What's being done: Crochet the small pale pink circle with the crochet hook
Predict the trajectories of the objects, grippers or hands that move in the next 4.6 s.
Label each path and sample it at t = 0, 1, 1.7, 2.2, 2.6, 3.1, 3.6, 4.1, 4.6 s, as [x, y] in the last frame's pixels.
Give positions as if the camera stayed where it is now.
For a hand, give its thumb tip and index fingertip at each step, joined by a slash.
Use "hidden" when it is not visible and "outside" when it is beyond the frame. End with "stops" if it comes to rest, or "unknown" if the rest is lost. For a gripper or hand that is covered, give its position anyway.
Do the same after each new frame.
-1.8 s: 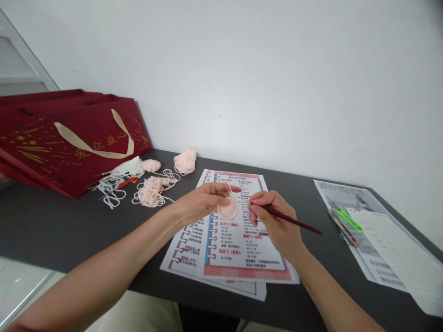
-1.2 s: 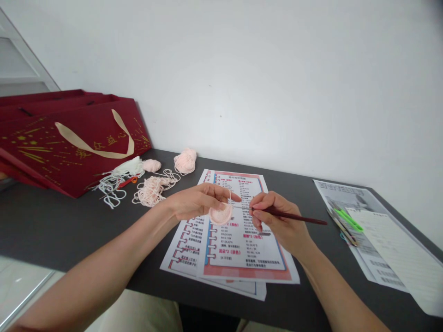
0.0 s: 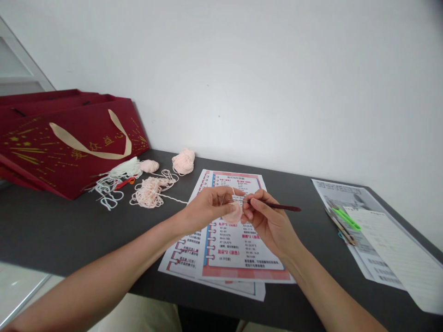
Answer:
dark red crochet hook: [271, 205] [272, 242] [260, 244] [258, 244] [275, 228] [278, 230] [273, 209] [275, 231] [284, 216]
small pale pink crocheted circle: [233, 213] [230, 209] [232, 213] [233, 211] [232, 207] [229, 203] [233, 212] [235, 212] [228, 208]
left hand: [240, 207]/[246, 195] [234, 201]/[238, 196] [237, 205]/[241, 198] [239, 202]/[240, 186] [234, 198]/[236, 184] [230, 195]/[235, 182] [240, 203]/[242, 195] [241, 203]/[244, 192] [235, 200]/[239, 188]
right hand: [252, 200]/[254, 203] [244, 217]/[243, 219] [241, 218]/[235, 220] [241, 217]/[235, 218] [248, 209]/[250, 211] [249, 211]/[249, 212] [251, 202]/[253, 205] [246, 213]/[247, 212] [254, 205]/[256, 206]

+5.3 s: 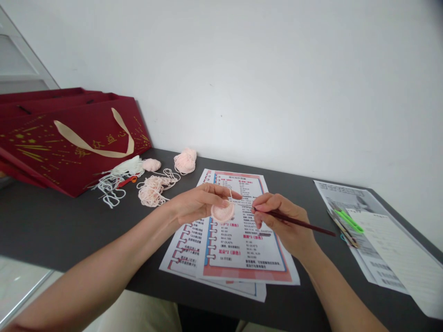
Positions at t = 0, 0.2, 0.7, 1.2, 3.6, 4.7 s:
dark red crochet hook: [292, 220] [290, 213] [277, 208] [272, 211] [300, 196] [289, 214]
small pale pink crocheted circle: [223, 210] [223, 214] [236, 213] [245, 221] [310, 209] [274, 234]
left hand: [231, 205]/[241, 197] [232, 208]/[241, 201] [245, 206]/[246, 198] [249, 213]/[253, 200] outside/[154, 3] [220, 189]/[231, 182]
right hand: [258, 214]/[261, 215] [261, 210]/[265, 211] [254, 201]/[255, 202] [246, 209]/[250, 206] [302, 196]/[304, 195] [265, 221]/[267, 216]

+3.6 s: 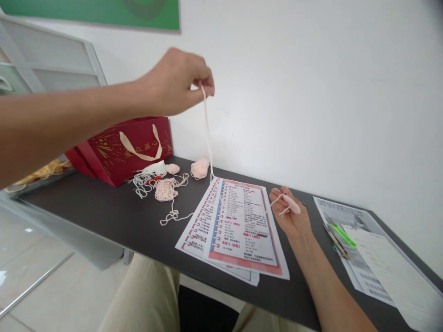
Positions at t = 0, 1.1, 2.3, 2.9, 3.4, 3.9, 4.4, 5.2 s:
dark red crochet hook: [285, 196] [275, 206] [276, 206] [282, 210] [279, 214] [273, 208] [275, 207] [269, 229]
small pale pink crocheted circle: [291, 205] [264, 220] [261, 216] [256, 209] [249, 210] [243, 208] [239, 208] [236, 207]
left hand: [214, 78]/[206, 86] [228, 186]/[236, 182] [245, 188]/[254, 187] [251, 197]/[260, 203] [256, 203]/[256, 193] [250, 202]/[248, 186] [245, 201]/[243, 186] [239, 200]/[238, 185]
right hand: [285, 195]/[288, 195] [258, 210]/[260, 208] [257, 206]/[260, 204] [258, 200]/[262, 199] [256, 202]/[256, 203] [252, 202]/[255, 204] [254, 203]/[258, 204] [249, 212]/[248, 213]

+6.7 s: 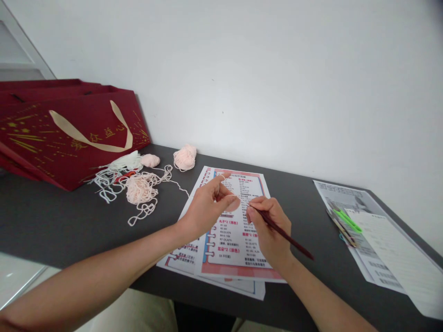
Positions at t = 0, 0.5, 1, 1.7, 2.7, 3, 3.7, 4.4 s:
dark red crochet hook: [280, 231] [275, 237] [281, 232] [276, 220] [290, 218] [291, 215] [291, 215] [285, 207]
small pale pink crocheted circle: [232, 203] [229, 198] [228, 199] [234, 211] [227, 206] [224, 210] [221, 213] [232, 207]
left hand: [236, 196]/[233, 174] [233, 195]/[239, 179] [232, 194]/[236, 194] [242, 202]/[240, 184] [235, 200]/[241, 186] [235, 204]/[242, 191] [231, 208]/[241, 198] [241, 200]/[241, 186]
right hand: [250, 209]/[252, 212] [248, 214]/[247, 218] [248, 209]/[251, 213] [247, 207]/[250, 210] [254, 207]/[257, 207] [255, 210]/[260, 208] [255, 215]/[260, 212] [258, 201]/[263, 204]

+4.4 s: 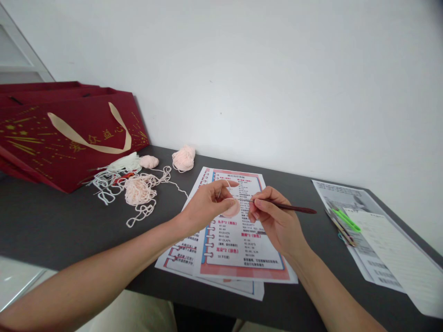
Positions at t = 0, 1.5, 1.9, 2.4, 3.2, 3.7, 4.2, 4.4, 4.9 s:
dark red crochet hook: [282, 207] [267, 247] [281, 214] [275, 210] [285, 214] [289, 218] [289, 223] [288, 216] [274, 206]
small pale pink crocheted circle: [230, 207] [230, 206] [228, 203] [233, 212] [228, 207] [221, 212] [219, 215] [218, 217] [231, 211]
left hand: [239, 200]/[239, 187] [238, 198]/[237, 184] [231, 196]/[237, 189] [241, 205]/[242, 188] [235, 201]/[241, 188] [229, 207]/[241, 195] [227, 209]/[240, 199] [226, 212]/[240, 203] [240, 203]/[244, 190]
right hand: [256, 201]/[261, 204] [244, 217]/[241, 220] [250, 202]/[253, 211] [248, 204]/[252, 207] [252, 204]/[256, 204] [251, 213]/[256, 213] [249, 217]/[254, 216] [252, 217]/[256, 214] [251, 200]/[257, 203]

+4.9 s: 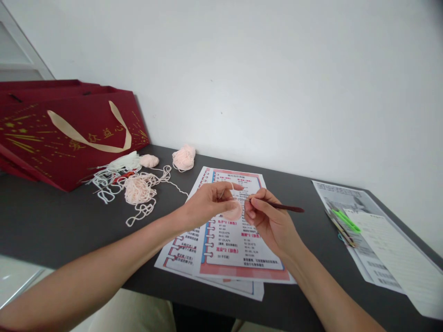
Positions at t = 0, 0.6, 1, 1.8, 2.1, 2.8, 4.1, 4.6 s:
dark red crochet hook: [274, 206] [289, 220] [277, 246] [261, 250] [286, 225] [277, 236] [261, 248] [282, 217]
left hand: [240, 203]/[244, 189] [237, 201]/[240, 189] [234, 199]/[239, 187] [238, 200]/[238, 184] [234, 198]/[237, 183] [231, 195]/[236, 196] [241, 203]/[240, 186] [236, 198]/[239, 185]
right hand: [252, 200]/[258, 203] [251, 207]/[256, 212] [246, 218]/[246, 221] [241, 219]/[237, 224] [252, 204]/[255, 213] [246, 212]/[247, 215] [241, 215]/[240, 222] [251, 205]/[254, 206]

